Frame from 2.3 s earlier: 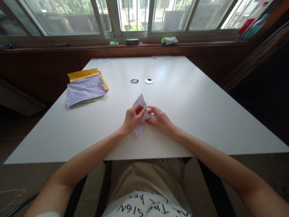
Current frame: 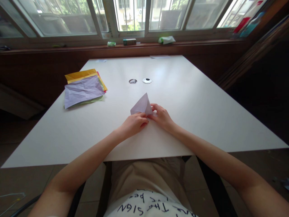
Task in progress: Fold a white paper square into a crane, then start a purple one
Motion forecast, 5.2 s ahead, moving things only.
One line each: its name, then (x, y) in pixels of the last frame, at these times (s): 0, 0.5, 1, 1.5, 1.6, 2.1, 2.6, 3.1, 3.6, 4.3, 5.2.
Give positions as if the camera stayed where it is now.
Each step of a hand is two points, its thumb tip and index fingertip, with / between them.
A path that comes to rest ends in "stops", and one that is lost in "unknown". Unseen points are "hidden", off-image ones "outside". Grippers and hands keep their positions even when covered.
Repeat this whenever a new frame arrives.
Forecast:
pale lavender-white folded origami paper: (143, 109) (143, 110) (143, 110) (144, 108) (144, 108) (144, 110) (145, 113) (146, 113) (146, 122) (144, 126) (143, 127)
left hand: (146, 123)/(147, 127) (147, 122)/(149, 122) (148, 121)/(151, 120) (147, 121)/(154, 118) (147, 121)/(153, 120) (144, 122)/(151, 123) (145, 126)/(155, 128) (146, 126)/(155, 129) (147, 113)/(142, 105) (150, 118)/(148, 120) (150, 117)/(152, 114)
right hand: (149, 115)/(148, 107) (151, 114)/(148, 107) (153, 113)/(149, 108) (154, 112)/(150, 107) (154, 112)/(150, 107) (152, 113)/(150, 107) (151, 116)/(148, 108) (150, 115)/(153, 119) (149, 116)/(152, 119) (147, 119)/(148, 123) (146, 121)/(146, 122)

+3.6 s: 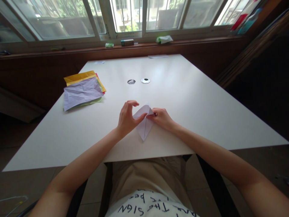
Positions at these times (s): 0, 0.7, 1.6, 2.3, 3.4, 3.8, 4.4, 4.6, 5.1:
pale lavender-white folded origami paper: (144, 122) (142, 127) stops
left hand: (145, 114)/(140, 106) (148, 118)/(147, 120) (147, 117)/(150, 114) (145, 115)/(149, 114) (147, 115)/(148, 116) (146, 113)/(147, 114) (147, 114)/(146, 114) (148, 116)/(145, 117) (146, 113)/(145, 114)
right hand: (148, 116)/(151, 119) (145, 119)/(146, 123) (144, 121)/(144, 122) stops

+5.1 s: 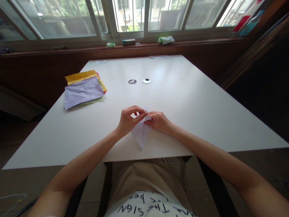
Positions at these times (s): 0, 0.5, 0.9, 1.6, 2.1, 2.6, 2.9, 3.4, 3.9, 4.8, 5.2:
pale lavender-white folded origami paper: (142, 128) (142, 128) (142, 128) (141, 128) (140, 125) (141, 122) (142, 122) (141, 123) (143, 122) (145, 118) (145, 118)
left hand: (147, 114)/(146, 115) (148, 114)/(147, 115) (148, 115)/(146, 118) (146, 113)/(142, 118) (143, 111)/(139, 116) (142, 115)/(138, 117) (142, 114)/(139, 117) (143, 114)/(141, 117) (143, 115)/(144, 115) (139, 116)/(136, 118) (139, 115)/(135, 120)
right hand: (145, 122)/(146, 124) (145, 122)/(146, 124) (146, 122)/(146, 124) (146, 116)/(154, 123) (146, 120)/(150, 122) (147, 120)/(147, 120) (147, 119)/(145, 116) (147, 119)/(144, 112) (149, 117)/(149, 118) (150, 116)/(153, 118) (150, 116)/(152, 118)

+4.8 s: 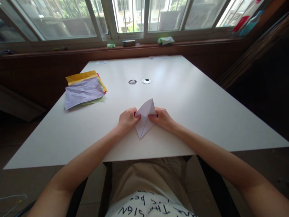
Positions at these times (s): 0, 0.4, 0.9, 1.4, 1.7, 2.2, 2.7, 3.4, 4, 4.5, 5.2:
pale lavender-white folded origami paper: (145, 118) (146, 118) (145, 118) (147, 115) (147, 115) (147, 112) (149, 112) (148, 112) (148, 113) (148, 113) (152, 109)
left hand: (139, 115)/(136, 117) (139, 115)/(136, 119) (139, 115)/(136, 120) (139, 113)/(136, 120) (143, 116)/(136, 123) (146, 118)/(141, 124) (145, 124)/(144, 124) (146, 126)/(143, 124) (147, 130)/(139, 126) (149, 136)/(140, 128) (139, 121)/(147, 118)
right hand: (150, 116)/(153, 118) (151, 116)/(153, 118) (151, 115)/(153, 118) (152, 113)/(154, 112) (147, 121)/(146, 121) (147, 124)/(146, 123) (146, 119)/(148, 123) (146, 121)/(150, 122) (147, 121)/(151, 122) (147, 121)/(152, 122) (151, 117)/(154, 118)

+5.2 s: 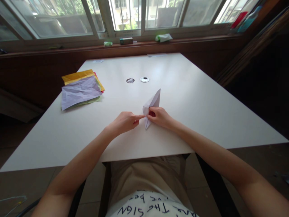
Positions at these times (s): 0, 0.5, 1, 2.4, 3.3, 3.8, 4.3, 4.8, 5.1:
pale lavender-white folded origami paper: (150, 108) (150, 108) (150, 108) (150, 109) (148, 114) (147, 114) (148, 114) stops
left hand: (136, 120)/(145, 117) (138, 122)/(145, 119) (135, 125)/(146, 126) (134, 121)/(144, 120) (134, 119)/(142, 120) (135, 120)/(142, 120) (135, 117)/(142, 115) (136, 119)/(142, 120) (135, 119)/(141, 121)
right hand: (148, 116)/(152, 117) (149, 115)/(151, 116) (149, 115)/(152, 116) (150, 113)/(152, 115) (146, 114)/(150, 115) (148, 113)/(151, 115) (149, 113)/(151, 114) (153, 109)/(152, 108) (153, 110)/(152, 108)

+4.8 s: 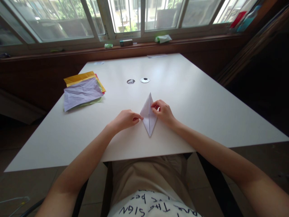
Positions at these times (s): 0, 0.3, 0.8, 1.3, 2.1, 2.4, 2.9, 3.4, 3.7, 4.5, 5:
pale lavender-white folded origami paper: (149, 115) (149, 116) (147, 115) (146, 120) (145, 121) (145, 122) (148, 124) (148, 127) (147, 127) (145, 137) (144, 136)
left hand: (137, 119)/(142, 120) (136, 119)/(142, 121) (139, 115)/(139, 109) (142, 118)/(140, 117) (143, 117)/(140, 119) (144, 118)/(140, 119) (146, 117)/(139, 122) (145, 113)/(144, 114) (146, 113)/(145, 114) (148, 117)/(147, 122) (148, 119)/(147, 122)
right hand: (154, 108)/(152, 108) (153, 110)/(152, 108) (153, 111)/(154, 111) (150, 113)/(153, 113) (147, 114)/(147, 112) (146, 115)/(149, 112) (145, 116)/(147, 110) (145, 119)/(143, 113) (145, 120)/(141, 111) (146, 114)/(146, 116) (148, 111)/(148, 116)

